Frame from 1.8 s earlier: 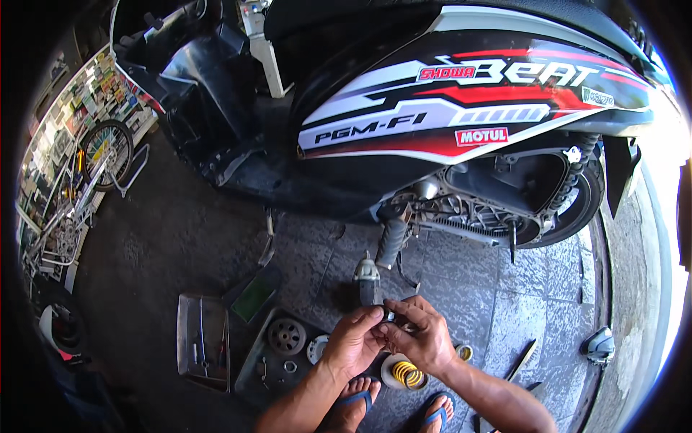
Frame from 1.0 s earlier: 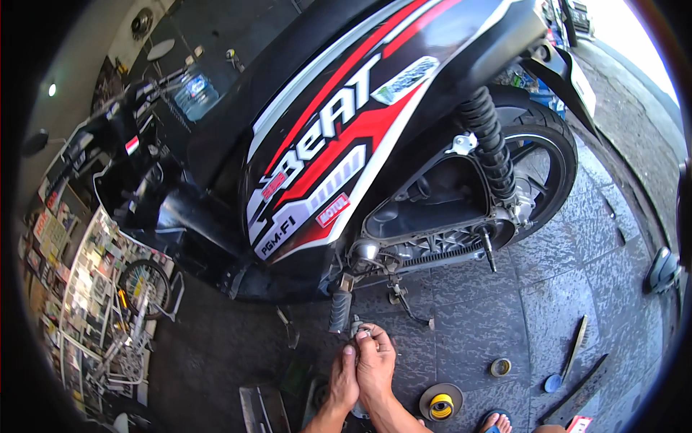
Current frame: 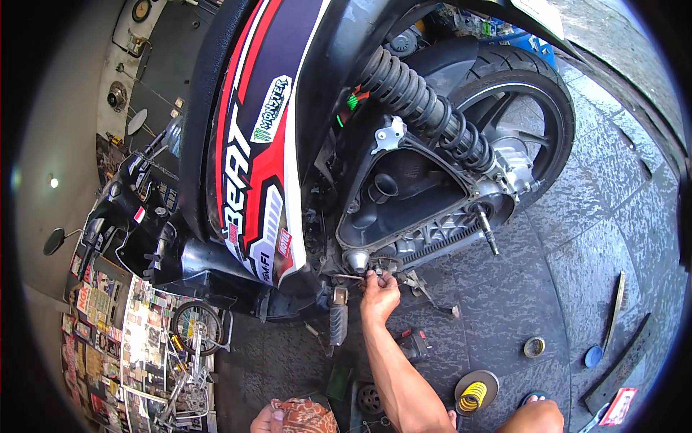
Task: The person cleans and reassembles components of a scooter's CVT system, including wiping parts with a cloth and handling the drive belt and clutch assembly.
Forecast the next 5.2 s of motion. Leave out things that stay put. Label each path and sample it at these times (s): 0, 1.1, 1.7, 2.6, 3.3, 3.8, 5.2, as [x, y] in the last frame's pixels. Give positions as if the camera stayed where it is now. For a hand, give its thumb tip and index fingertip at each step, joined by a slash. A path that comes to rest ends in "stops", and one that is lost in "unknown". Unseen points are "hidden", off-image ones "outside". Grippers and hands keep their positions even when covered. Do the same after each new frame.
orange patterned cloth: [306, 417] [322, 420] [322, 420] [325, 420] [327, 419] [329, 419] [333, 421]
small metal starter pinion gear: [378, 273] [377, 271] [359, 282] [375, 273] [374, 272] [376, 270] [376, 266]
left hand: [274, 408]/[292, 406] [294, 406]/[308, 401] [296, 406]/[311, 404] [296, 405]/[314, 404] [299, 405]/[318, 404] [303, 406]/[318, 402] [305, 408]/[321, 405]
right hand: [372, 270]/[377, 272] [387, 270]/[369, 273] [360, 280]/[358, 275] [386, 271]/[366, 278] [390, 269]/[370, 276] [385, 268]/[368, 275] [378, 266]/[375, 275]

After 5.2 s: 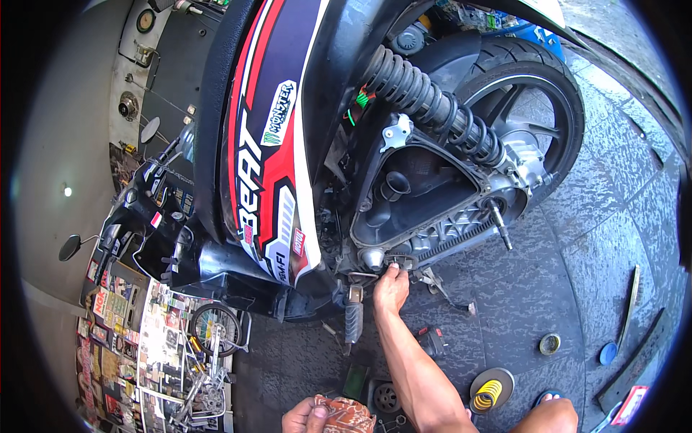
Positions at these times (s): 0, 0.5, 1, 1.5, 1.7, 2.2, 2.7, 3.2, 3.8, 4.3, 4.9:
orange patterned cloth: [346, 417] [335, 423] outside outside outside outside outside [310, 343] [296, 298] stops
left hand: [319, 404]/[335, 401] [307, 413]/[326, 410] [282, 423]/[295, 413] [266, 421]/[277, 412] [271, 419]/[284, 410] [283, 422]/[295, 409] [297, 426]/[309, 410] [290, 339]/[283, 333] [489, 298]/[491, 295] [506, 231]/[519, 236] [515, 226]/[522, 235]
right hand: [395, 263]/[393, 272] [454, 275]/[458, 264] [534, 280]/[525, 265] [569, 364]/[561, 340] [567, 358]/[556, 337] [567, 352]/[558, 343] [571, 345]/[566, 340] [582, 318]/[580, 308] [555, 263]/[543, 237] [519, 220]/[508, 199] [516, 215]/[509, 199]

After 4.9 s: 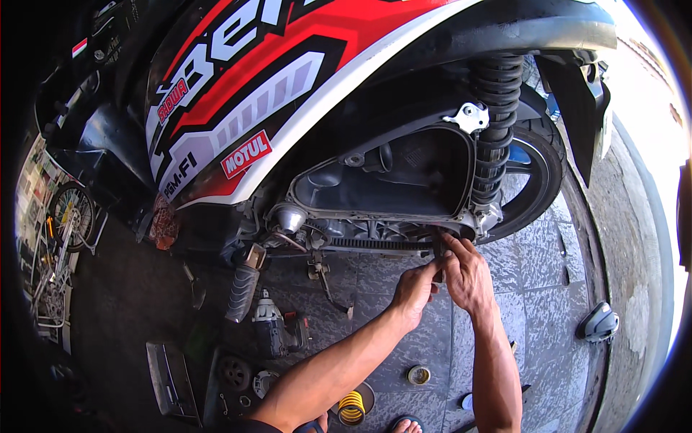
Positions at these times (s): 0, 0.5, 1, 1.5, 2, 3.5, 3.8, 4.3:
left hand: [441, 260]/[443, 271] [440, 263]/[442, 274] [430, 275]/[440, 284] [396, 367]/[400, 375] [285, 426]/[289, 427] outside outside outside
right hand: [452, 252]/[448, 233] [446, 249]/[444, 233] [446, 252]/[445, 232] [464, 268]/[450, 244] [494, 299]/[477, 263] [491, 262]/[467, 238] [467, 299]/[465, 253] [421, 362]/[428, 314]

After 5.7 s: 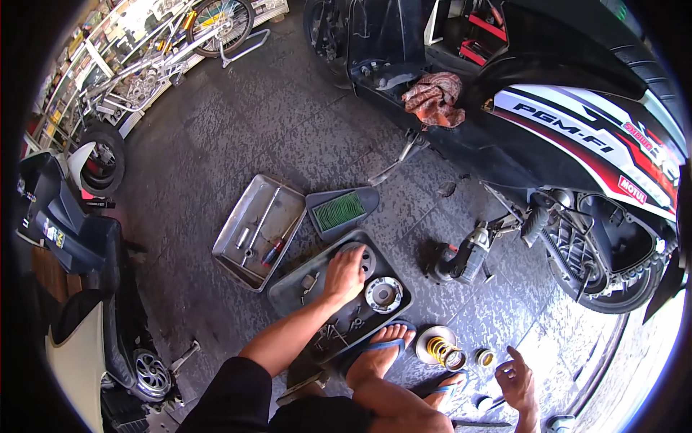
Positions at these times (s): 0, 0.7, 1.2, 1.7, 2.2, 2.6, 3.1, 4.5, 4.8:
orange patterned cloth: [434, 100] [434, 100] [434, 100] [425, 89] [414, 218] [454, 295] [451, 321] [417, 96] [434, 95]
round clutch bell with holes: [358, 261] [361, 278] [366, 268] [359, 272] [362, 219] [427, 268] [402, 259] [357, 256] [357, 256]
left hand: [364, 274]/[364, 254] [317, 261]/[374, 255] [331, 261]/[375, 243] [310, 260]/[347, 249] [325, 200]/[381, 204] [418, 281]/[430, 247] [413, 280]/[385, 237] [468, 64]/[445, 56] [407, 242]/[397, 248]
right hand: [500, 373]/[510, 350] [453, 363]/[458, 342] [411, 329]/[415, 318] [423, 97]/[447, 61] [427, 232]/[446, 181] [440, 297]/[475, 262] [471, 301]/[488, 272] [454, 345]/[487, 326] [482, 362]/[509, 350]

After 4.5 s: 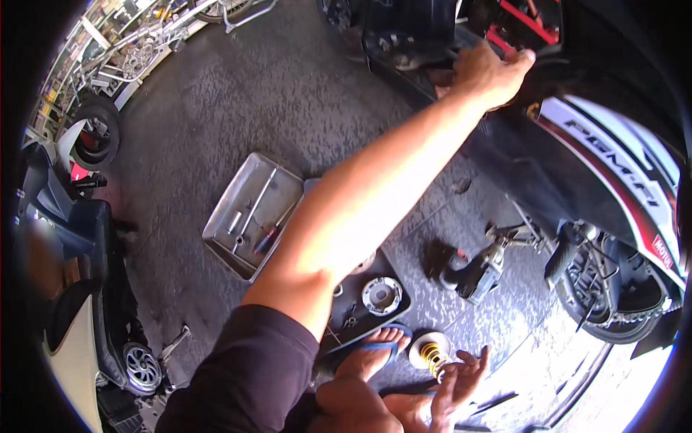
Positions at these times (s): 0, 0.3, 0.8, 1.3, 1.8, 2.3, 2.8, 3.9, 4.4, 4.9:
orange patterned cloth: [446, 82] [469, 89] stops
clutch shoe plate assembly: [382, 296] [382, 296] [380, 289] [435, 379] [442, 370] [438, 364] [444, 371] [473, 386] stops
left hand: [515, 57]/[487, 42] [416, 250]/[404, 255] [370, 310]/[372, 301] [423, 362]/[439, 369] [439, 353]/[422, 352] [441, 348]/[431, 325] [441, 348]/[427, 330] [457, 344]/[448, 319] [495, 349]/[484, 348] [550, 392]/[538, 397]
right hand: [451, 366]/[487, 349] [476, 383]/[504, 372] [470, 412]/[501, 405] [442, 394]/[453, 378] [443, 382]/[463, 379] [449, 375]/[456, 373] [473, 370]/[467, 364] [554, 401]/[565, 386] [541, 356]/[544, 338] [556, 373]/[556, 354]

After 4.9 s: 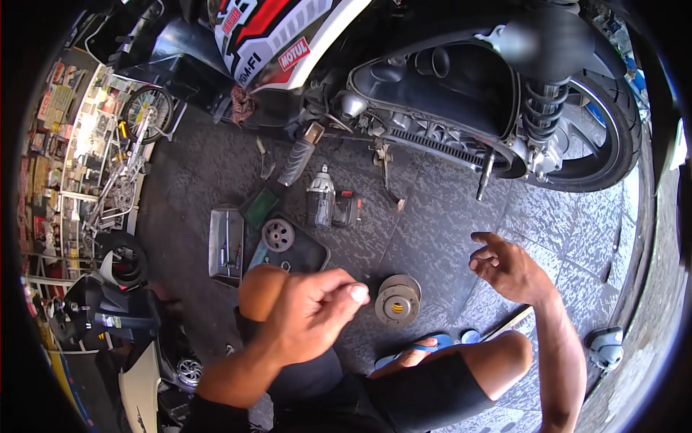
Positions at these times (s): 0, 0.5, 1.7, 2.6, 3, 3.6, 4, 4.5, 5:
large flat metal nut: [285, 265] [285, 265] [345, 298] [442, 259] stops
left hand: [357, 293]/[351, 301] [223, 286]/[231, 288] [329, 281]/[352, 293] [392, 262]/[387, 282] [373, 273]/[377, 283] [368, 270]/[373, 285] [375, 272]/[380, 287] [373, 279]/[373, 289] [373, 281]/[373, 289]
right hand: [472, 266]/[474, 240] [488, 310]/[500, 295] [331, 305]/[349, 273] [440, 292]/[439, 294] [435, 282]/[432, 282] [430, 282]/[433, 288] [427, 283]/[430, 288] [423, 289]/[431, 294] [423, 294]/[426, 297]

